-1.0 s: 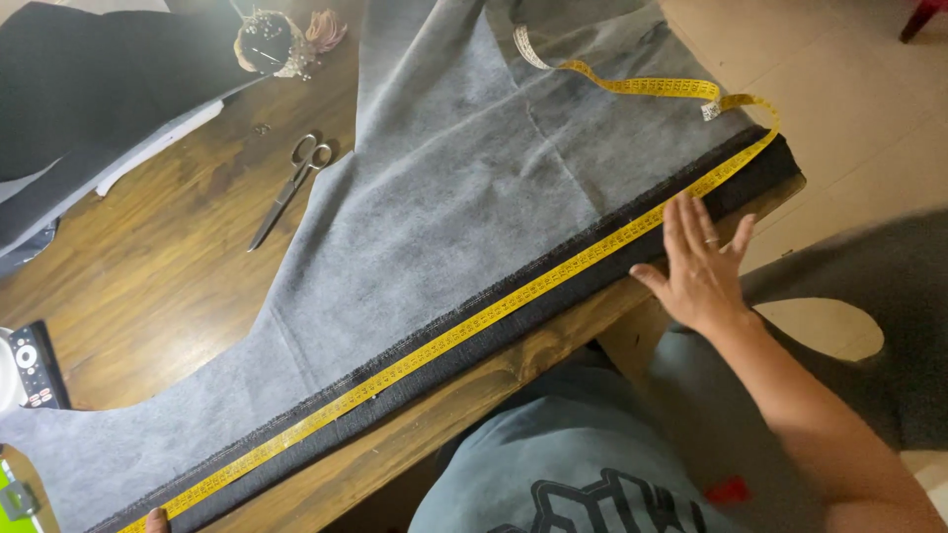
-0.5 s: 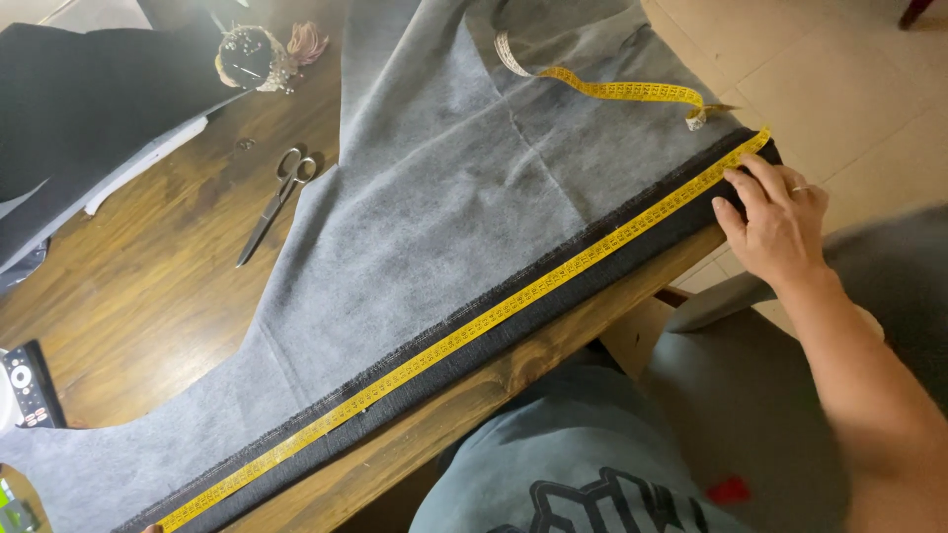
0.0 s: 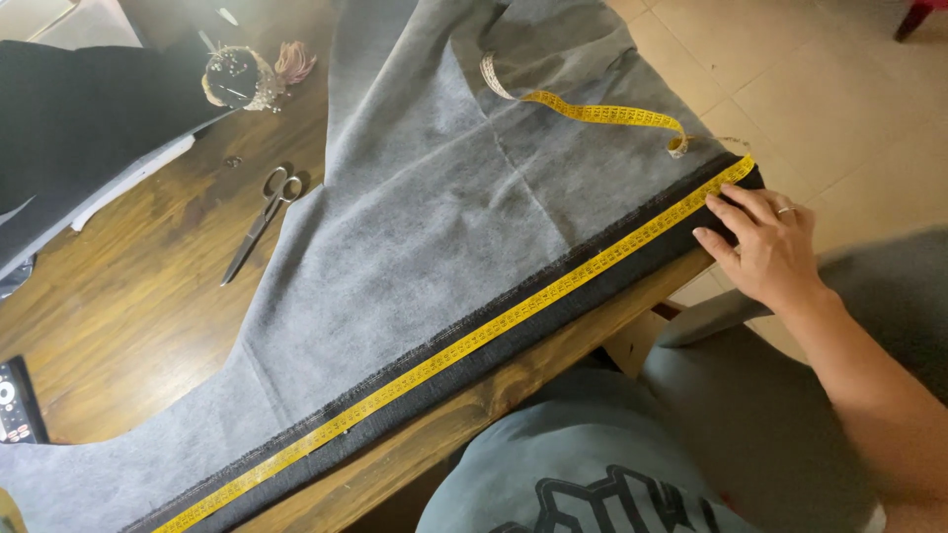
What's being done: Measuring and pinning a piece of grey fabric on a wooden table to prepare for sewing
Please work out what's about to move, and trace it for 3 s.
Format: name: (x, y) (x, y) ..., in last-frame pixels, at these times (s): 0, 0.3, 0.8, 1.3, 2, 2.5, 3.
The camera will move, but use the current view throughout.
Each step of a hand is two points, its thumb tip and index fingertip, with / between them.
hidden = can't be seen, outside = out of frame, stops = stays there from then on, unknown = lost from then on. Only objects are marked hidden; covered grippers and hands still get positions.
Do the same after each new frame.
metal scissors: (262, 221) (262, 221) (262, 221) (262, 221) (262, 221) (277, 221) (271, 171)
yellow measuring tape: (530, 306) (533, 298) (540, 298) (551, 287) (549, 288) (555, 284) (561, 282)
left hand: (127, 480)/(101, 473) (508, 325)/(489, 286) (717, 296)/(699, 210) (747, 264)/(696, 216) (721, 221)/(714, 199) unknown
right hand: (700, 233)/(711, 200) (702, 236)/(710, 202) (739, 205)/(729, 195) (742, 198)/(732, 184) (494, 190)/(483, 183) (298, 209)/(297, 202) (326, 171)/(330, 175)

